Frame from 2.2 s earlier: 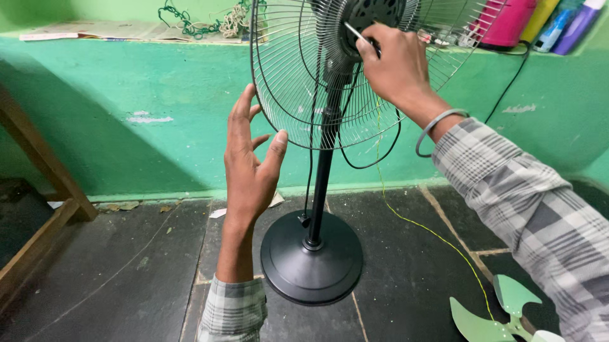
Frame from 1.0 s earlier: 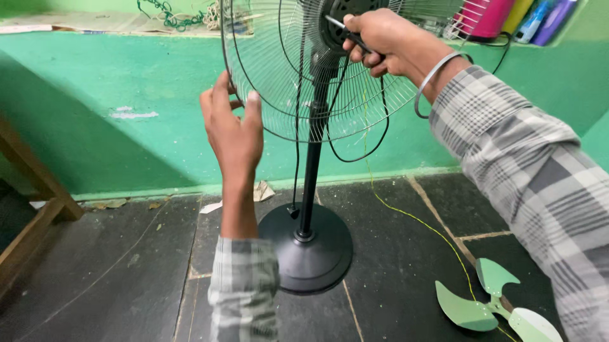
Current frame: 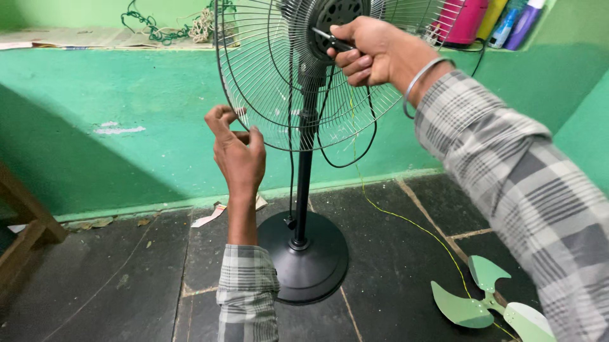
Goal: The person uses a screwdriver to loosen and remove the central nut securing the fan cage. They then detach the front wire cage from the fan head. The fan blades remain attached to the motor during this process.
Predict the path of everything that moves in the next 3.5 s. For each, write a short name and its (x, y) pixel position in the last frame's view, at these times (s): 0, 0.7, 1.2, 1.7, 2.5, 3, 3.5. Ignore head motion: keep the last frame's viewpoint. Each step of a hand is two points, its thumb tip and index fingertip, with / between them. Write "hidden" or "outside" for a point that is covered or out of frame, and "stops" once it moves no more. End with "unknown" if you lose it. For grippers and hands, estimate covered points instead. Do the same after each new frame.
left hand: (253, 128)/(224, 104) (257, 133)/(231, 91) stops
right hand: (331, 31)/(335, 53) (330, 34)/(341, 58) (325, 44)/(351, 50) (326, 45)/(355, 48) stops

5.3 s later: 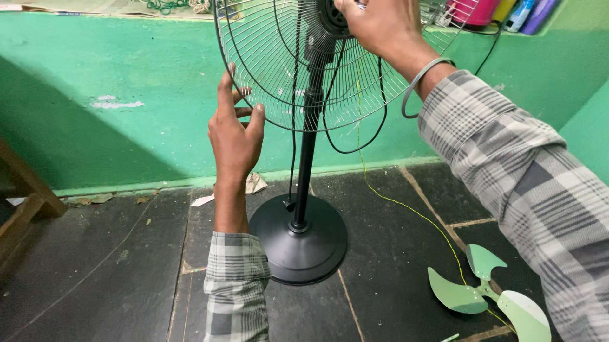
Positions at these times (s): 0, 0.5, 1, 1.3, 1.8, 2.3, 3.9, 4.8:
small black-handled screwdriver: (360, 3) (362, 5) (351, 6) (345, 7) (340, 3) (339, 2) (345, 5) (355, 8)
left hand: (259, 107)/(228, 64) (259, 106)/(228, 65) (259, 108)/(227, 65) (259, 107)/(226, 65) (260, 111)/(224, 66) (270, 112)/(222, 64) (265, 110)/(221, 64) (263, 110)/(222, 64)
right hand: (340, 4)/(355, 3) (340, 2)/(358, 4) (343, 1)/(359, 1) outside/(369, 21) (337, 3)/(371, 22) outside/(363, 26) outside/(361, 7) (335, 7)/(365, 22)

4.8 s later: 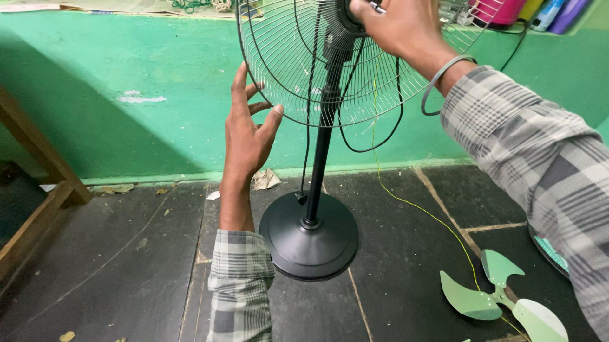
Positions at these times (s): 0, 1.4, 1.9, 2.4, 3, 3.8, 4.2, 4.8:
left hand: (279, 107)/(240, 61) (279, 99)/(237, 45) stops

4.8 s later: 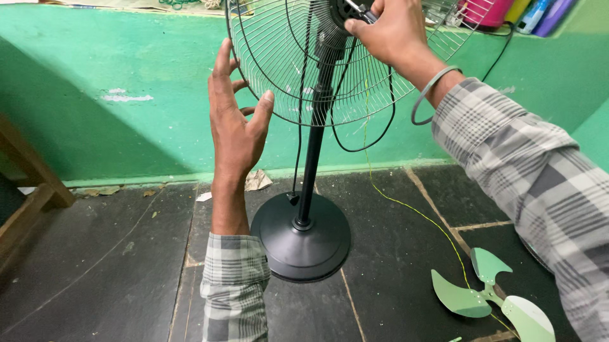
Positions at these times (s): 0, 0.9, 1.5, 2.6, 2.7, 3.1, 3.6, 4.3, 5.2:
small black-handled screwdriver: (366, 15) (357, 17) (359, 7) (354, 140) (351, 184) (381, 263) (362, 293) stops
left hand: (270, 95)/(225, 41) (268, 92)/(222, 42) (269, 92)/(221, 41) (243, 84)/(216, 57) (257, 91)/(239, 65) (306, 125)/(299, 102) (286, 112)/(259, 78) (274, 107)/(244, 69) (274, 105)/(244, 68)
right hand: (350, 18)/(380, 28) outside/(359, 29) outside/(366, 30) (354, 123)/(346, 134) (351, 170)/(344, 179) (369, 261)/(374, 266) (363, 251)/(364, 248) (340, 8)/outside (333, 6)/(349, 11)

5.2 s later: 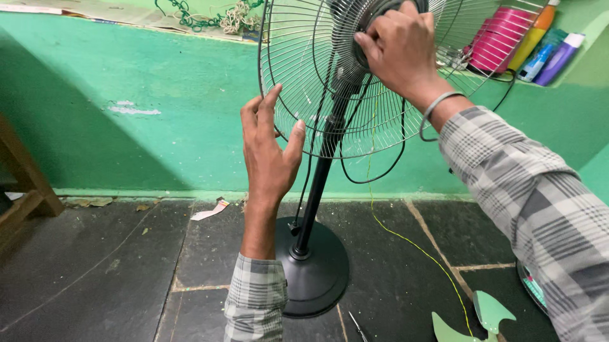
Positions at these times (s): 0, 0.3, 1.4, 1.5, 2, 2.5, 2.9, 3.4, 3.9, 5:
right hand: (362, 39)/(376, 45) (361, 34)/(374, 38) (370, 32)/(372, 37) (369, 35)/(369, 38) (357, 28)/(367, 45) (357, 36)/(361, 54) (359, 28)/(366, 43) (365, 25)/(362, 48) (361, 21)/(364, 45) (360, 31)/(365, 40)

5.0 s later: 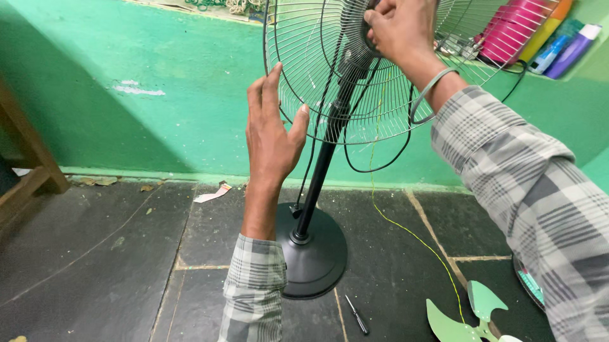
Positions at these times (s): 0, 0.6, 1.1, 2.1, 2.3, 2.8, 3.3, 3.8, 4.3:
left hand: (303, 107)/(277, 63) (304, 108)/(277, 64) (304, 107)/(277, 63) (305, 109)/(279, 65) (296, 103)/(280, 77) (354, 172)/(352, 168) (352, 226)/(348, 222) (323, 195)/(324, 186) (300, 136)/(284, 97)
right hand: (368, 11)/(373, 21) (367, 10)/(376, 21) (370, 5)/(368, 28) (372, 18)/(379, 24) (369, 51)/(374, 58) (339, 244)/(339, 245) (337, 326)/(339, 325) (325, 323)/(330, 322) (343, 216)/(353, 221)

